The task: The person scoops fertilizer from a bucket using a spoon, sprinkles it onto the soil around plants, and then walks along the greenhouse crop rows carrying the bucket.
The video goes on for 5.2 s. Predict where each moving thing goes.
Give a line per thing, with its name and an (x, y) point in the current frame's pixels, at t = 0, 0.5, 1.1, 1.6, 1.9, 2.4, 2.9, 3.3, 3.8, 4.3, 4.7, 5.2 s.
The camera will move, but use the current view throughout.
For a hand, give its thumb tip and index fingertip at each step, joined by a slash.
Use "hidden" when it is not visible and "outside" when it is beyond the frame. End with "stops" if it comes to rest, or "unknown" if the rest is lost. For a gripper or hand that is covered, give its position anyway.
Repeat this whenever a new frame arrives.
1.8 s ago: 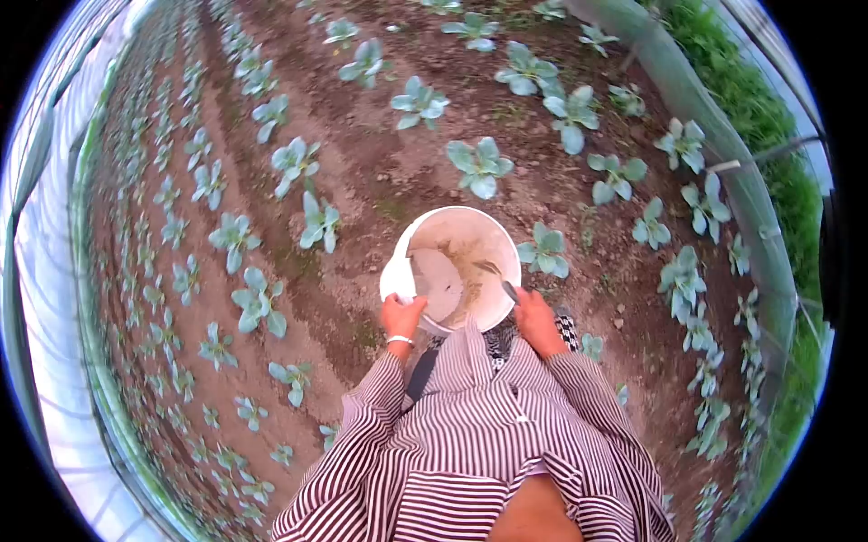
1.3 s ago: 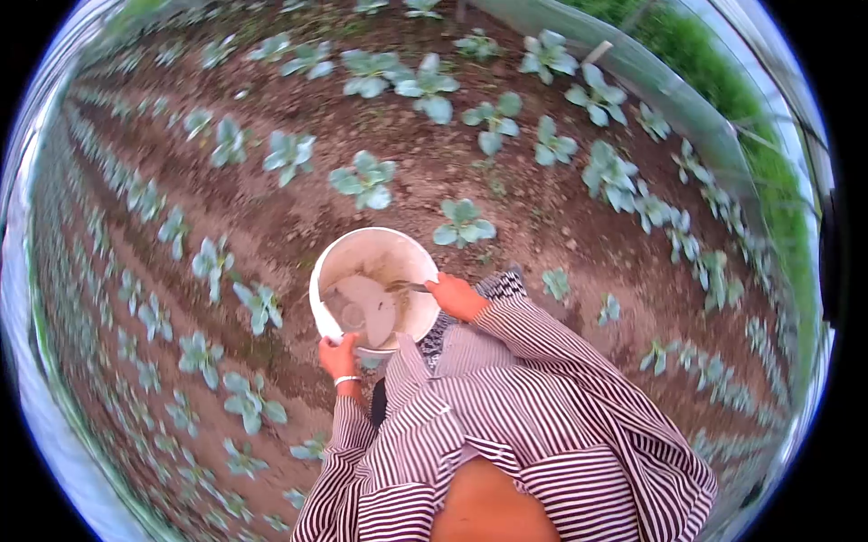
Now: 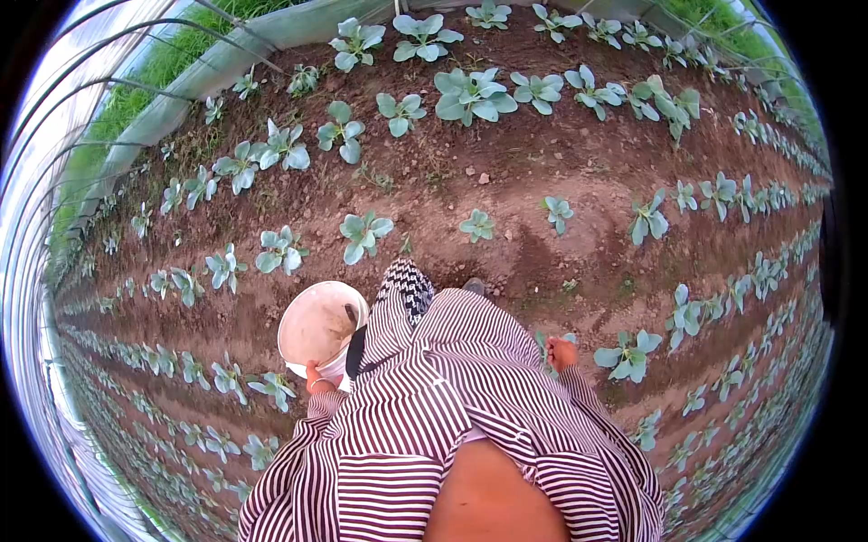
white plastic bucket: (323, 333) (328, 284) (309, 203) (308, 224) (333, 309) (352, 403) (320, 359) (297, 326) (313, 292) (350, 274) (409, 265) (498, 240)
dark-handled metal spoon: (350, 316) (359, 268) (325, 193) (323, 204) (352, 299) (361, 392) (328, 342) (310, 319) (330, 287) (376, 285) (432, 282) (517, 265)
left hand: (314, 361)/(321, 364) (318, 318)/(323, 321) (300, 224)/(304, 239) (300, 259)/(304, 266) (333, 335)/(343, 344) (359, 403)/(371, 412) (336, 383)/(349, 388) (306, 353)/(314, 361) (301, 302)/(303, 306) (453, 257)/(447, 259) (520, 274)/(510, 272) (500, 242)/(486, 242)
right hand: (551, 338)/(546, 343) (572, 306)/(568, 309) (533, 197)/(533, 207) (536, 250)/(536, 258) (521, 233)/(522, 241) (430, 222)/(434, 229) (361, 249)/(368, 255) (398, 233)/(404, 240) (523, 359)/(520, 365) (520, 424)/(516, 428) (504, 447)/(499, 452) (505, 438)/(500, 440)

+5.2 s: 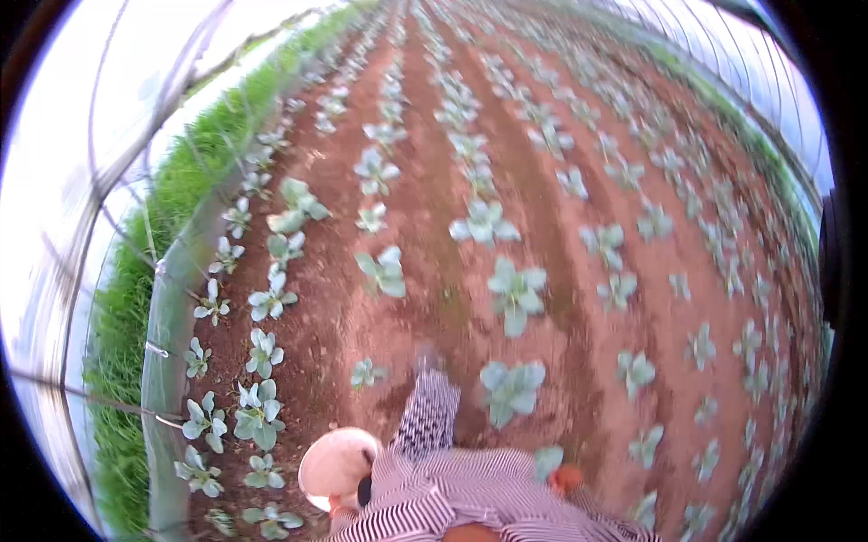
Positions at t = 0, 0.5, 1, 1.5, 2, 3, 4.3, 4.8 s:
white plastic bucket: (340, 469) (324, 350) (364, 239) (453, 182) (501, 166) (547, 91) (551, 61) (563, 51)
dark-handled metal spoon: (368, 457) (377, 342) (388, 240) hidden hidden (554, 96) (556, 62) (566, 53)
left hand: (338, 472)/(342, 476) (304, 359)/(307, 370) (340, 241)/(337, 253) (427, 156)/(420, 170) (489, 145)/(477, 160) (543, 80)/(534, 88) (552, 59)/(550, 63) (562, 45)/(560, 50)
right hand: (554, 472)/(555, 477) (524, 341)/(520, 347) (529, 413)/(521, 416) (631, 356)/(630, 358) (667, 242)/(664, 244) (653, 146)/(651, 147) (635, 111)/(637, 113) (634, 73)/(633, 73)

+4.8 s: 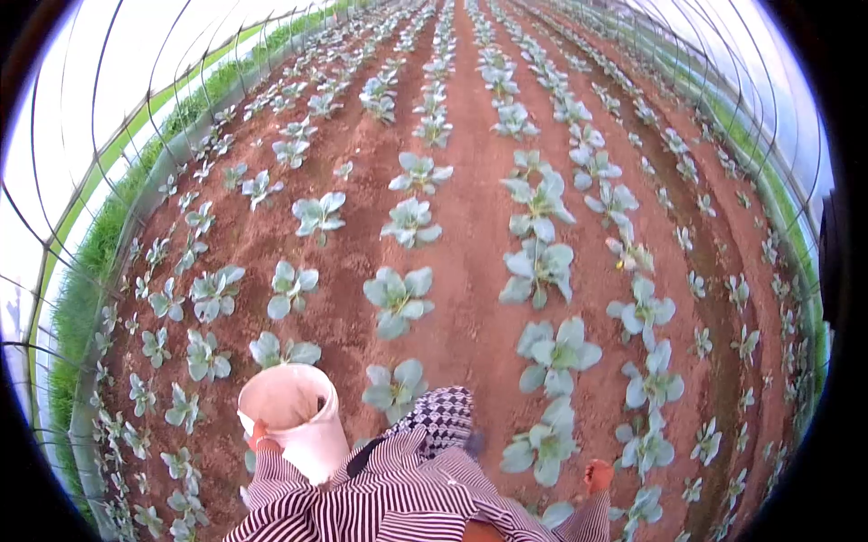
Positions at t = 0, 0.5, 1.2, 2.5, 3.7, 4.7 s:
white plastic bucket: (293, 416) (361, 324) (397, 185) (424, 81) (451, 51) (501, 39)
dark-handled metal spoon: (320, 405) (383, 321) (415, 182) (434, 82) (460, 55) hidden
left hand: (265, 423)/(267, 429) (337, 334)/(335, 346) (384, 189)/(384, 197) (416, 76)/(415, 85) (447, 47)/(444, 53) (494, 30)/(492, 36)
right hand: (593, 462)/(588, 464) (600, 345)/(599, 350) (577, 252)/(578, 259) (543, 131)/(542, 131) (524, 76)/(522, 76) (571, 82)/(570, 81)

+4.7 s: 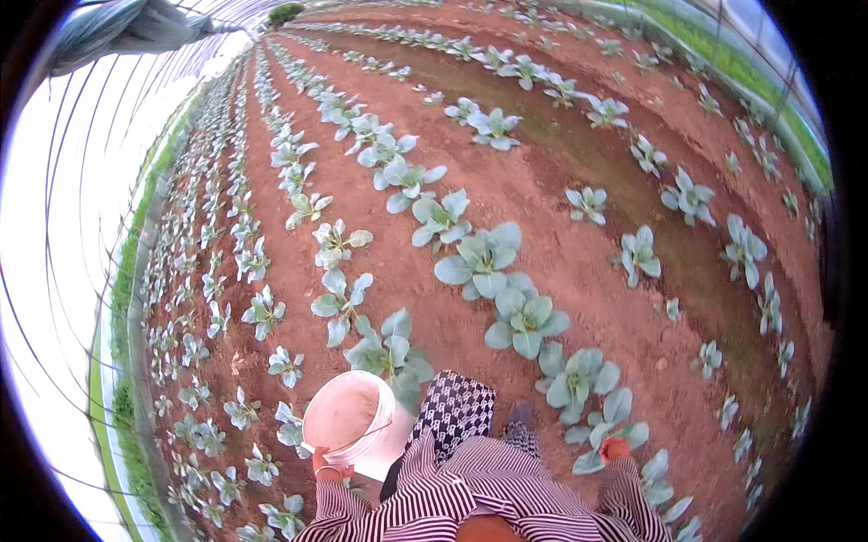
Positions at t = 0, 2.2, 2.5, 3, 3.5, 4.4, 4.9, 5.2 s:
white plastic bucket: (357, 424) (417, 136) (429, 127) (451, 83) (509, 48) (537, 76) (538, 72) (539, 69)
dark-handled metal spoon: hidden hidden hidden (461, 85) (519, 50) (534, 81) (537, 79) (541, 76)
left hand: (325, 449)/(334, 449) (397, 136)/(400, 148) (417, 125)/(416, 136) (437, 85)/(431, 93) (480, 46)/(477, 46) (515, 60)/(527, 64) stops
right hand: (608, 439)/(604, 443) (581, 218)/(583, 222) (580, 176)/(578, 176) (542, 75)/(540, 80) (552, 76)/(559, 91) (587, 71)/(587, 96) (588, 62)/(589, 85) (589, 59)/(589, 81)

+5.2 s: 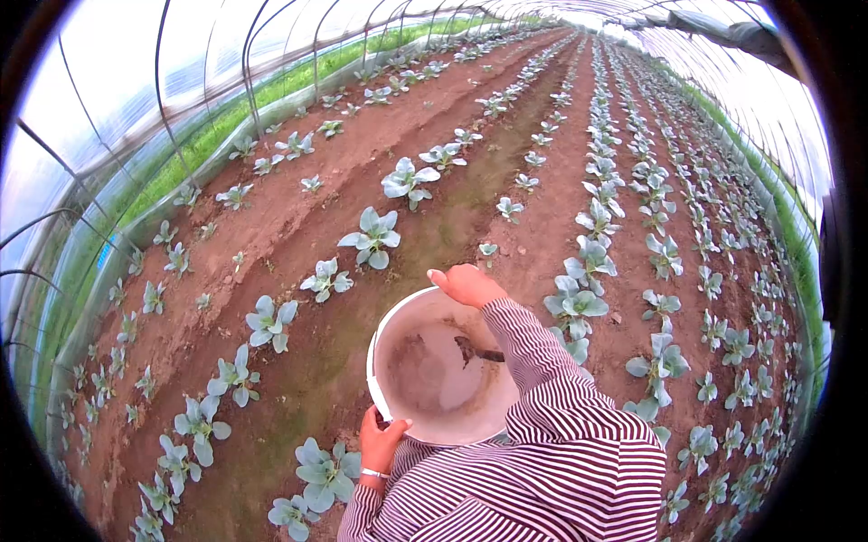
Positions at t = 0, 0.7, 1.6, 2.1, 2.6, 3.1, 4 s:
white plastic bucket: (442, 366) (438, 369) (353, 399) (234, 515) outside outside hidden
dark-handled metal spoon: (480, 354) (463, 360) (385, 402) (253, 521) outside outside hidden
left hand: (403, 421)/(391, 407) (410, 415)/(389, 404) outside outside unknown
right hand: (434, 274)/(454, 287) (429, 274)/(453, 284) (287, 337)/(317, 324) (162, 483)/(174, 464) (142, 540)/(147, 529) unknown

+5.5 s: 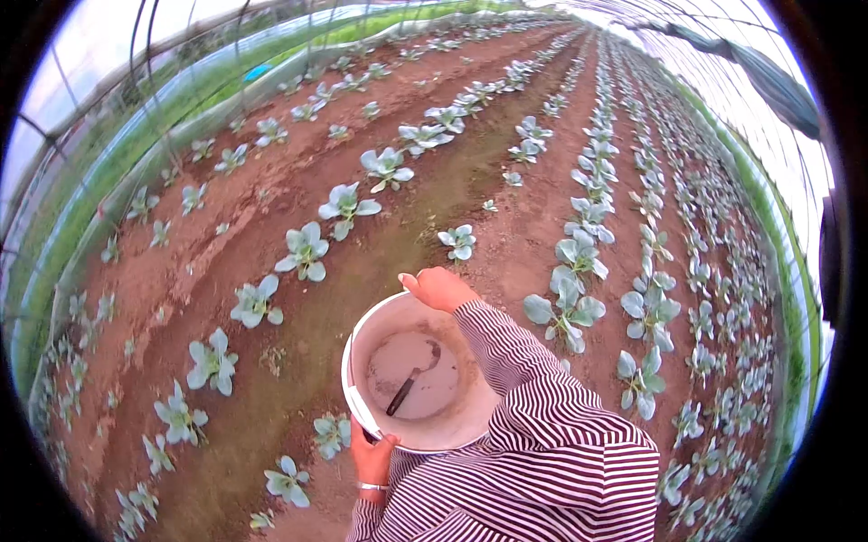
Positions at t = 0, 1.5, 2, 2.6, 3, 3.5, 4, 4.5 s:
white plastic bucket: (418, 374) (243, 536) outside hidden hidden hidden hidden hidden
dark-handled metal spoon: (411, 381) (237, 541) outside hidden hidden hidden hidden hidden
left hand: (394, 438)/(365, 407) outside unknown
right hand: (404, 279)/(425, 289) (171, 467)/(201, 455) unknown

